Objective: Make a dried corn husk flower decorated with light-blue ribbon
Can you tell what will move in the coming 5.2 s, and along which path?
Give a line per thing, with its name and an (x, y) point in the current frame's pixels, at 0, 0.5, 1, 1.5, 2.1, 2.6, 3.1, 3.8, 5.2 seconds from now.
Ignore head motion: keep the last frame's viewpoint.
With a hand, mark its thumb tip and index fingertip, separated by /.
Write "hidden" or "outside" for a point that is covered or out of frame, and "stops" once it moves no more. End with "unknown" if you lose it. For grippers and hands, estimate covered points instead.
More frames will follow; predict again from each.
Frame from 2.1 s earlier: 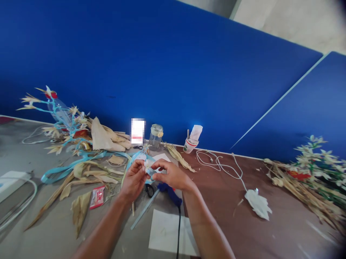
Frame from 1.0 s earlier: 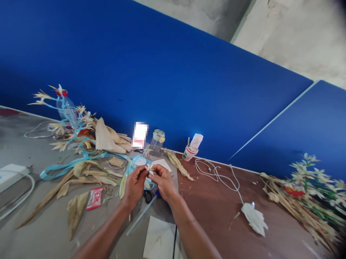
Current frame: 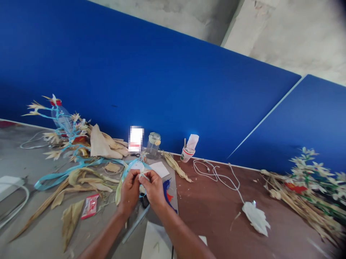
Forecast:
right hand: (140, 177)/(143, 178) (141, 177)/(143, 178) (146, 174)/(145, 177) (145, 174)/(146, 178) (147, 175)/(145, 176) (144, 177)/(145, 178) (142, 178)/(143, 180) (147, 178)/(147, 180) (163, 173)/(162, 174)

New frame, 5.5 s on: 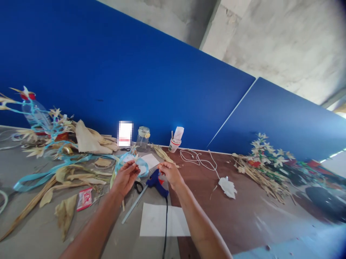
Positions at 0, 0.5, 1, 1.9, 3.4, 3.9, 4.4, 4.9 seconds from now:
blue hot glue gun: (157, 183) (157, 183) (157, 183) (157, 183) (148, 171) stops
right hand: (159, 166)/(158, 169) (159, 168)/(159, 168) (158, 168)/(157, 169) (153, 166)/(153, 176) (142, 178)/(141, 179) (142, 177)/(141, 183) stops

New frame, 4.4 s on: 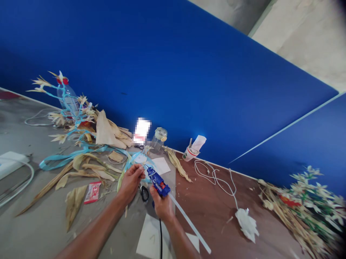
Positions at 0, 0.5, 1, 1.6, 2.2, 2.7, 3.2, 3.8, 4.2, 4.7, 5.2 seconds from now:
small corn husk flower: (143, 165) (142, 165) (143, 164) (144, 165) (142, 164) (141, 164) (142, 166) (148, 170) (150, 172) stops
blue hot glue gun: (158, 183) (157, 184) (156, 185) (160, 184) (157, 186) (164, 182) (164, 186) (168, 195) stops
left hand: (144, 167)/(143, 170) (144, 166)/(142, 169) (144, 165)/(141, 169) (145, 167)/(143, 170) (144, 165)/(142, 169) (143, 166)/(141, 167) (143, 165)/(141, 166) (148, 169)/(146, 171) (149, 170)/(146, 172) (147, 174)/(149, 176) (153, 173)/(151, 173)
right hand: (152, 187)/(150, 193) (150, 188)/(149, 194) (150, 189)/(149, 196) (153, 187)/(151, 195) (151, 190)/(150, 193) (157, 187)/(157, 183) (164, 193)/(167, 188) (157, 173)/(154, 165) (150, 172)/(150, 173) (151, 171)/(150, 175) (153, 171)/(152, 174)

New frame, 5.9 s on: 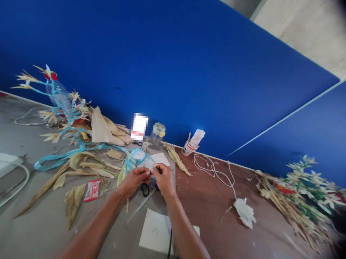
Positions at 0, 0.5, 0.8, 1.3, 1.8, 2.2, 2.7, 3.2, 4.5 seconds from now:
small corn husk flower: (151, 170) (149, 169) (150, 169) (149, 167) (148, 168) (149, 166) (145, 167) (147, 167) (150, 171)
left hand: (152, 172)/(151, 176) (148, 169)/(149, 173) (148, 170)/(151, 172) (150, 169)/(150, 168) (149, 168)/(148, 166) (151, 169)/(151, 165) (148, 168)/(147, 165) (148, 169)/(148, 164) (152, 171)/(152, 172)
right hand: (153, 169)/(152, 170) (151, 168)/(150, 171) (153, 167)/(152, 172) (150, 170)/(148, 173) (149, 170)/(147, 171) (150, 170)/(147, 171) (147, 172)/(147, 174) (148, 171)/(147, 173) (162, 165)/(159, 163)

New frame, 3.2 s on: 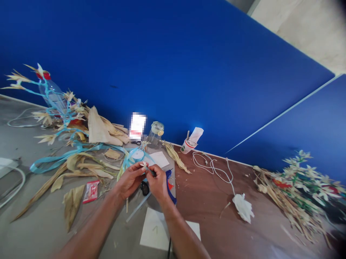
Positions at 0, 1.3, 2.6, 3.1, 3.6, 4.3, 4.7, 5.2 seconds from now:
small corn husk flower: (145, 166) (149, 170) (153, 172) (147, 169) stops
left hand: (147, 168)/(147, 164) (151, 170)/(151, 171) (153, 175)/(155, 175) (146, 170)/(149, 169) (143, 168)/(147, 168) stops
right hand: (147, 171)/(146, 173) (161, 164)/(157, 162) (163, 162)/(161, 166) (151, 172)/(151, 177) (146, 171)/(145, 178) (147, 174)/(149, 176) (147, 173)/(149, 176) (149, 170)/(149, 177)

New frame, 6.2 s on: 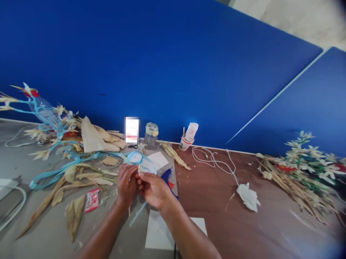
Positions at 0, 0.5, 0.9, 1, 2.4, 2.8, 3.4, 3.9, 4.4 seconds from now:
small corn husk flower: (138, 173) (139, 175) (137, 170) (138, 171) (141, 171) (143, 172) (142, 173) (141, 171) (145, 171)
left hand: (135, 171)/(140, 168) (138, 171)/(142, 169) (137, 170)/(140, 168) (137, 170)/(140, 168) (138, 171)/(141, 169) (140, 171)/(143, 169) (140, 172)/(143, 170) (139, 171)/(142, 170) (143, 172)/(146, 172)
right hand: (140, 174)/(139, 177) (140, 179)/(143, 180) (151, 166)/(151, 173) (148, 167)/(148, 175) (142, 172)/(144, 178) (146, 173)/(146, 175) (145, 176)/(142, 177) (147, 176)/(143, 174) (149, 172)/(146, 171)

